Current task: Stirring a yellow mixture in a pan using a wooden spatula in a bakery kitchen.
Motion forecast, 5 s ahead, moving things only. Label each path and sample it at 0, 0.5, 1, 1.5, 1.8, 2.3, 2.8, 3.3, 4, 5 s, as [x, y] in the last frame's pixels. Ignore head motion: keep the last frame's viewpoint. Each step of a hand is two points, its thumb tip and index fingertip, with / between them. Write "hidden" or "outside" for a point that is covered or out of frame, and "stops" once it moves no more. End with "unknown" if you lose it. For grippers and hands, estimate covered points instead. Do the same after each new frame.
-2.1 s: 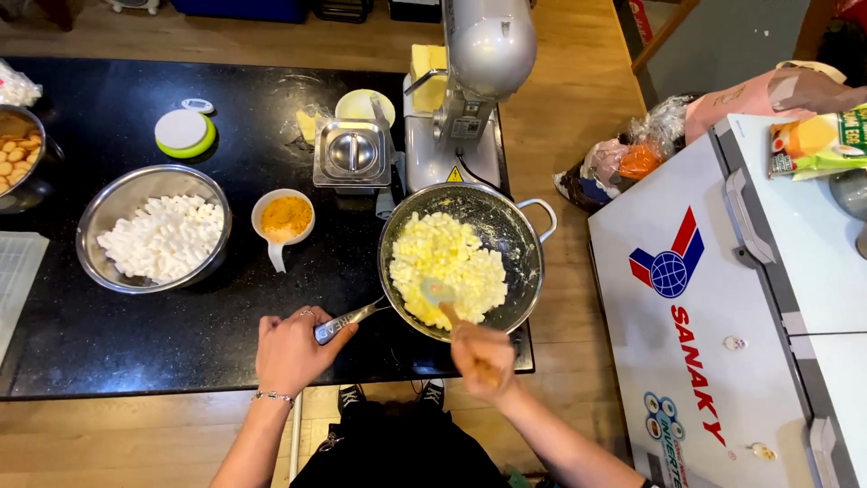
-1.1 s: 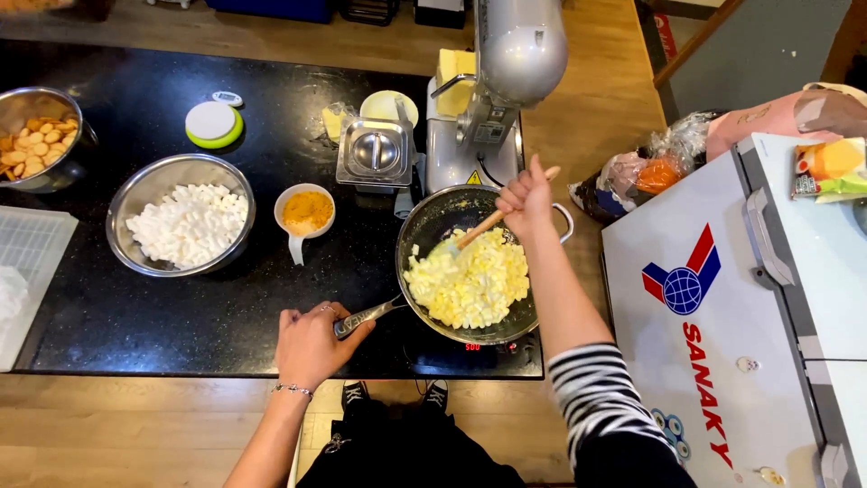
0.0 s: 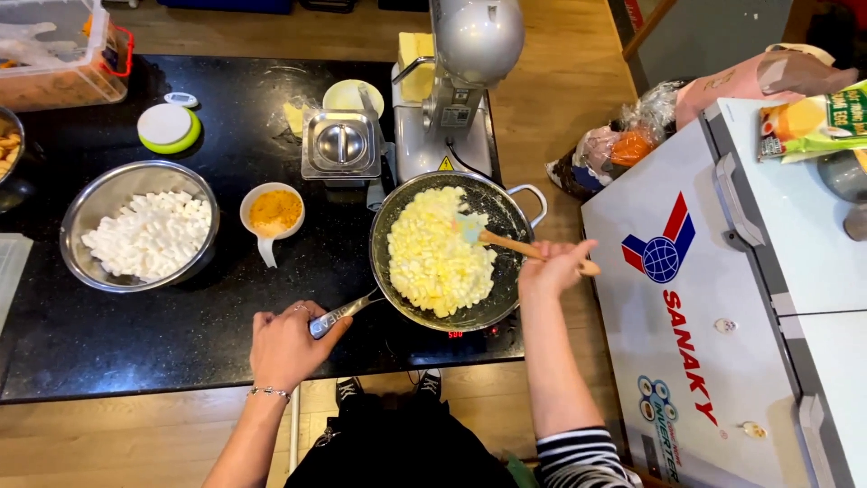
wooden-handled spatula with pale blue head: [522, 248] [457, 291] [542, 265] [487, 273] [477, 273] [462, 320] [511, 305] [474, 275] [481, 211] [512, 272]
left hand: [349, 322]/[324, 329] [345, 322]/[323, 322] [346, 324]/[323, 324] [340, 331]/[328, 323] [318, 312]/[308, 309] [343, 315]/[332, 316] [344, 323]/[332, 321] [349, 323]/[331, 322] [347, 333]/[333, 324] [352, 331]/[335, 324]
right hand: [596, 241]/[564, 259] [456, 306]/[456, 324] [616, 254]/[583, 275] [539, 256]/[519, 294] [504, 257]/[496, 295] [441, 312]/[465, 350] [531, 268]/[536, 315] [471, 263]/[479, 302] [524, 166]/[522, 193] [524, 258]/[530, 293]

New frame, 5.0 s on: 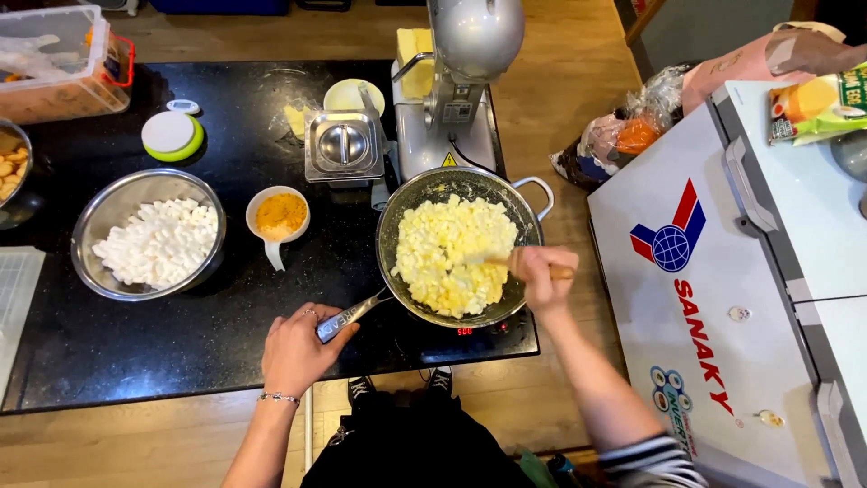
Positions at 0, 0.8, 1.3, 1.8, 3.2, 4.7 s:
wooden-handled spatula with pale blue head: [515, 264] [496, 255] [490, 271] [519, 244] [529, 245] [526, 241]
right hand: [527, 250]/[534, 285] [512, 242]/[511, 275] [507, 256]/[518, 285] [533, 231]/[536, 261] [564, 219]/[565, 254] [542, 220]/[545, 251]

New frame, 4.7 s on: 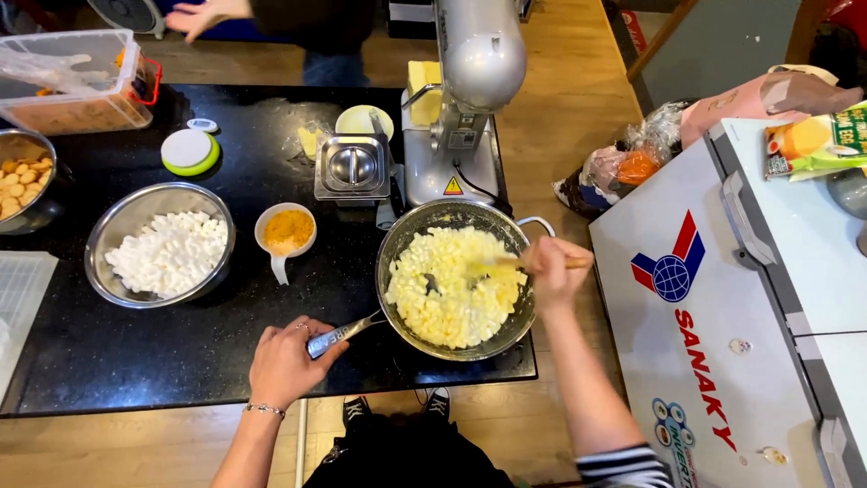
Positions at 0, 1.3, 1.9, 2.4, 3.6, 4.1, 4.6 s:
wooden-handled spatula with pale blue head: [526, 264] [497, 293] [502, 291] [529, 277] [524, 263] [508, 261] [500, 260]
right hand: [541, 244]/[544, 274] [524, 265]/[537, 299] [525, 275]/[533, 306] [552, 261]/[551, 292] [543, 243]/[547, 275] [536, 247]/[535, 277] [517, 247]/[520, 274]

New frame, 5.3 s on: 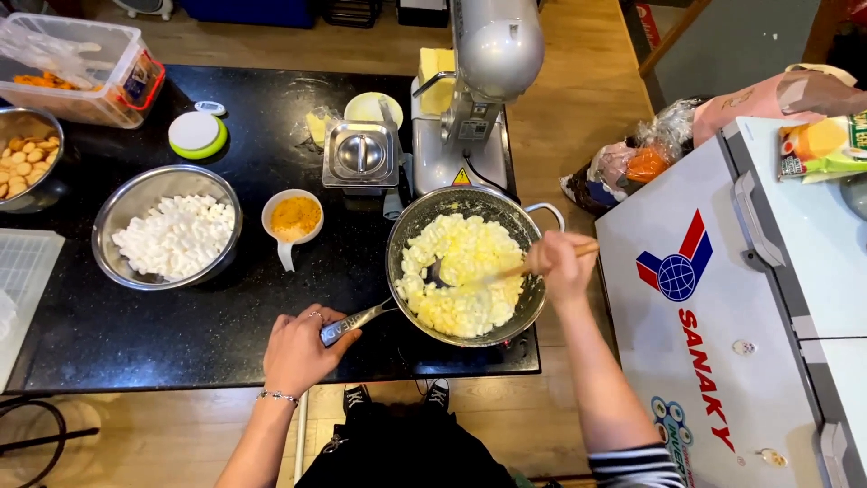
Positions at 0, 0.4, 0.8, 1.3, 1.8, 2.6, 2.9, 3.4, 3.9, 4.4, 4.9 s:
wooden-handled spatula with pale blue head: [522, 270] [524, 271] [519, 275] [537, 255] [523, 257] [523, 260] [568, 259] [479, 221] [523, 233] [436, 346] [486, 233]
right hand: [551, 238]/[561, 269] [542, 241]/[547, 266] [548, 242]/[560, 271] [558, 229]/[558, 263] [542, 247]/[540, 274] [551, 254]/[551, 281] [618, 240]/[612, 277] [517, 178]/[523, 209] [537, 205]/[552, 236] [413, 389]/[458, 375] [494, 227]/[495, 245]

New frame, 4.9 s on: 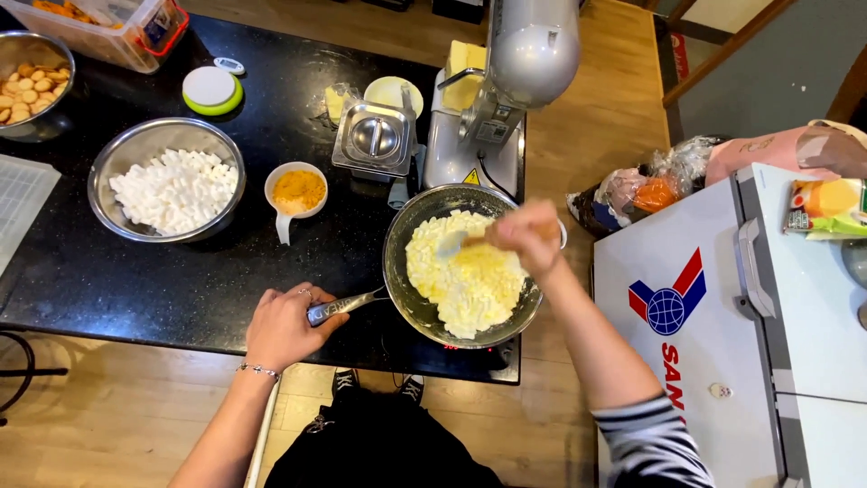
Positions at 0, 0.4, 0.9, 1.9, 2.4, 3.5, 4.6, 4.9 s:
wooden-handled spatula with pale blue head: [488, 239] [505, 190] [494, 189] [576, 242] [534, 331] [524, 227] [508, 325] [501, 272]
left hand: [344, 320]/[331, 310] [341, 320]/[328, 310] [337, 309]/[327, 297] [336, 306]/[320, 293] [337, 311]/[323, 300] [343, 311]/[329, 301] stops
right hand: [497, 234]/[495, 252] [514, 154]/[535, 183] [521, 154]/[538, 182] [627, 203]/[616, 233] [605, 337]/[569, 363] [581, 206]/[565, 223] [520, 296]/[517, 342] [524, 269]/[510, 304]

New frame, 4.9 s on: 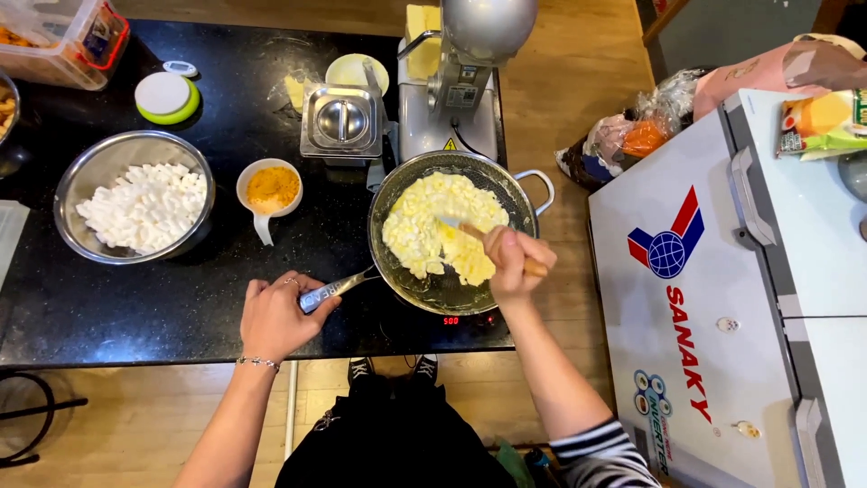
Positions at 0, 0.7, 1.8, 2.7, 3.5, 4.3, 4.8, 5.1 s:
wooden-handled spatula with pale blue head: [485, 240] [545, 227] [481, 262] [478, 275] [493, 269] [491, 266] [521, 235] [490, 234]
right hand: [507, 233]/[499, 271] [616, 210]/[581, 235] [481, 272]/[497, 300] [505, 267]/[513, 297] [521, 264]/[528, 292] [511, 254]/[520, 277] [531, 221]/[534, 256] [524, 215]/[505, 228]

